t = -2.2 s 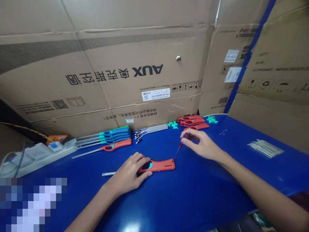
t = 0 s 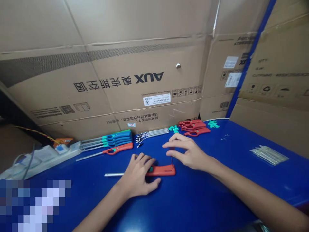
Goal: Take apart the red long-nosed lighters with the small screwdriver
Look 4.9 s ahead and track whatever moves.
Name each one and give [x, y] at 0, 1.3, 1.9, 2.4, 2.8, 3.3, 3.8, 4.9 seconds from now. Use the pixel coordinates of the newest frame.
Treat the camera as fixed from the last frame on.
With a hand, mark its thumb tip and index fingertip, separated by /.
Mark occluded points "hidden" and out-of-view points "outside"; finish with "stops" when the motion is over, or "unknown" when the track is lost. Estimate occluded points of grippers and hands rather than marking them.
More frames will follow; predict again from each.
red long-nosed lighter body: [158, 171] [146, 173] [156, 172] stops
left hand: [159, 180]/[158, 163] [175, 169]/[175, 166] [177, 175]/[173, 170] [175, 173]/[173, 167] [175, 174]/[171, 166] [174, 173]/[171, 167] stops
right hand: [169, 152]/[163, 147] [167, 162]/[163, 163] [170, 155]/[167, 139] [168, 154]/[166, 139] [175, 152]/[167, 140] [173, 155]/[164, 144] [170, 156]/[163, 150] [172, 156]/[164, 149]

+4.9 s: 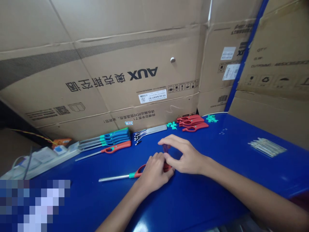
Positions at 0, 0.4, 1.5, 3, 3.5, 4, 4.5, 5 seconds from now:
small screwdriver with dark red handle: [167, 148] [166, 148] [167, 149] [169, 148] [169, 146] [174, 140] [171, 156] [182, 136]
left hand: [170, 168]/[168, 165] [171, 168]/[168, 165] [171, 168]/[168, 164] [171, 168]/[168, 164] [172, 168]/[169, 163] [168, 161]/[166, 166] [160, 147]/[162, 158] [161, 151]/[158, 157]
right hand: [167, 153]/[158, 146] [166, 152]/[158, 144] [167, 154]/[157, 145] [169, 152]/[158, 145] [170, 149]/[160, 141] [173, 144]/[164, 138] [166, 158]/[166, 159] [180, 141]/[180, 143]

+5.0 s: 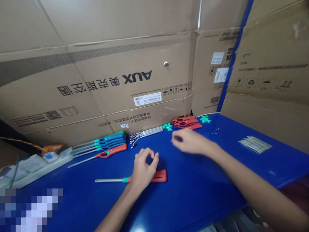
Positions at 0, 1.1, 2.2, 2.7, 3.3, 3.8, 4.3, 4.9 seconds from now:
small screwdriver with dark red handle: [178, 138] [186, 147] [282, 179] [208, 162] [181, 160] [163, 174] [173, 155] [185, 154]
red long-nosed lighter body: [152, 177] [152, 168] [251, 173] [193, 166] [152, 172] [153, 173] [164, 173] [159, 177]
red lighter cover half: hidden hidden hidden hidden hidden hidden [164, 148] [177, 148]
metal nozzle tube with wires: [110, 180] [109, 178] [203, 146] [147, 152] [114, 182] [139, 175] [140, 176] [110, 185]
small green nozzle collar: [126, 180] hidden [166, 140] hidden hidden hidden hidden hidden
green lighter trigger: hidden hidden [242, 171] [187, 165] hidden hidden [158, 175] [156, 176]
clear lighter gas tank: hidden hidden hidden hidden hidden hidden [171, 168] [157, 171]
left hand: [157, 154]/[154, 160] [145, 171]/[148, 168] [168, 143]/[167, 141] [171, 162]/[174, 154] [148, 173]/[152, 163] [149, 176]/[151, 161] [146, 177]/[148, 176] [152, 175]/[154, 179]
right hand: [176, 142]/[176, 145] [162, 172]/[165, 167] [256, 182]/[262, 185] [195, 165]/[204, 171] [155, 175]/[159, 180] [154, 171]/[161, 179] [167, 161]/[166, 160] [165, 173]/[159, 172]

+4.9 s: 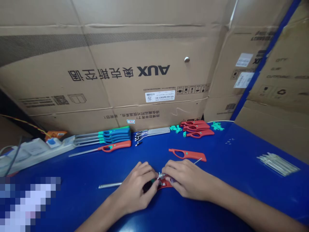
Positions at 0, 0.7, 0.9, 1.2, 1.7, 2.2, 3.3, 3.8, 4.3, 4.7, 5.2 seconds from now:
small screwdriver with dark red handle: [196, 162] [231, 145] [282, 158] [291, 170] [197, 167] [167, 176] [164, 174] [169, 172] [173, 170] [177, 168] [174, 167]
red long-nosed lighter body: [165, 184] [167, 184] [169, 181] [168, 181] [166, 183] [159, 182] [158, 185] [165, 180] [168, 178] [167, 181] [166, 172]
metal nozzle tube with wires: [111, 185] [109, 186] [112, 184] [109, 185] [141, 181] [106, 184] [110, 182] [137, 179] [138, 177] [139, 171] [129, 164]
green lighter trigger: [161, 182] [157, 184] [157, 180] [158, 182] [157, 183] [156, 179] [151, 173] [219, 123] [216, 124] hidden hidden
clear lighter gas tank: [162, 176] [214, 138] [261, 151] [269, 163] hidden hidden hidden hidden hidden hidden hidden
left hand: [157, 180]/[159, 184] [152, 175]/[155, 177] [158, 182]/[160, 179] [153, 181]/[156, 176] [141, 185]/[145, 183] [153, 185]/[156, 177] [151, 177]/[155, 171] [136, 183]/[144, 174] [144, 179]/[144, 181] [145, 172]/[145, 174] [140, 165]/[144, 165]
right hand: [172, 180]/[165, 177] [219, 141]/[215, 139] [262, 155]/[261, 154] [268, 163]/[272, 168] [187, 169]/[186, 169] [161, 186]/[161, 180] [159, 178]/[157, 179] [218, 122]/[216, 123] [214, 125]/[215, 125] [169, 187]/[170, 175] [166, 180]/[170, 176]

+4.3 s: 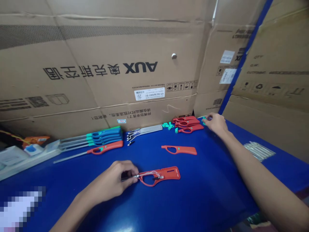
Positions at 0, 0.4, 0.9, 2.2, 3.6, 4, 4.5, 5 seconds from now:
red long-nosed lighter body: [160, 175] [159, 178] [158, 169] [156, 175] [156, 172] [157, 174] [157, 172] [156, 171]
red lighter cover half: [180, 150] [180, 150] [180, 150] [180, 150] [172, 163] [173, 165] [175, 160] [159, 163]
metal nozzle tube with wires: [130, 178] [131, 172] [120, 165] [153, 140] hidden hidden hidden hidden
left hand: [136, 179]/[137, 181] [136, 172]/[137, 174] [131, 165]/[135, 165] [139, 161]/[139, 165] [134, 173]/[136, 174] [135, 175]/[135, 175] [138, 176]/[140, 172] [136, 175]/[137, 165]
right hand: [203, 120]/[203, 120] [161, 183]/[162, 171] [159, 177]/[162, 172] [165, 138]/[165, 140] [171, 158]/[170, 153] [175, 175]/[171, 157] [178, 169]/[176, 155] [174, 167]/[168, 160]

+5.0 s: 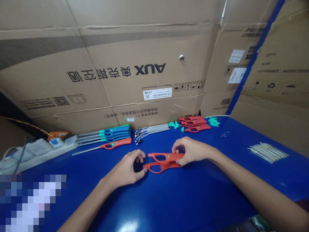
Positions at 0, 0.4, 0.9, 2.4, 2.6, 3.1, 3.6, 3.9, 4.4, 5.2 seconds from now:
small screwdriver with dark red handle: hidden [177, 156] [176, 157] [181, 164] [186, 163] [170, 170] [178, 169] [181, 177] [221, 149] hidden
red long-nosed lighter body: [163, 166] [163, 167] [162, 167] [162, 161] [166, 162] [159, 165] [161, 166] [164, 172] [189, 153] [202, 140]
red lighter cover half: [167, 157] [163, 164] [162, 164] [162, 159] [166, 160] [159, 164] [161, 164] [164, 170] [189, 152] [202, 138]
left hand: [145, 168]/[146, 159] [142, 168]/[144, 168] [141, 168]/[143, 167] [146, 163]/[147, 166] [149, 164]/[149, 168] [154, 168]/[153, 171] [153, 167]/[153, 170] [163, 178]/[166, 170] [164, 179]/[167, 160] [158, 173]/[162, 171]
right hand: [181, 163]/[175, 156] [176, 169]/[168, 162] [174, 169]/[167, 162] [173, 163]/[169, 157] [181, 161]/[182, 164] [162, 169]/[165, 171] [169, 165]/[171, 168] [173, 172]/[172, 175] [194, 157]/[191, 159] [199, 132]/[198, 136]

